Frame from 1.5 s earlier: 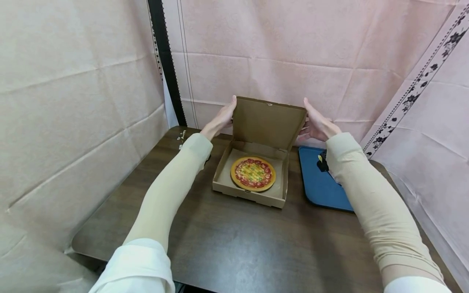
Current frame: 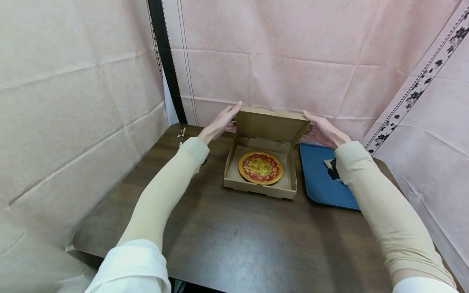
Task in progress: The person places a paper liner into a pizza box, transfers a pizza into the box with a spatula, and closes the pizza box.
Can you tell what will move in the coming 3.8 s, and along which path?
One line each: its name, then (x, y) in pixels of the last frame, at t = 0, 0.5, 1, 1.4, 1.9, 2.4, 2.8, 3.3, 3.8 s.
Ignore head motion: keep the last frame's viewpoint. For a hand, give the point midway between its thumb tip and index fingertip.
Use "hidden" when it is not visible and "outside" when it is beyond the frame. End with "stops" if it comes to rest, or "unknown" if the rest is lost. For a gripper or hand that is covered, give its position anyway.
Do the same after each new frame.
cardboard pizza box: (265, 152) (264, 160) stops
left hand: (238, 107) (239, 128) (238, 142) (240, 149) (240, 156) (240, 161) (242, 161) (256, 146) unknown
right hand: (301, 114) (297, 137) (293, 150) (292, 156) (290, 164) (289, 169) (287, 165) (271, 149) (271, 156)

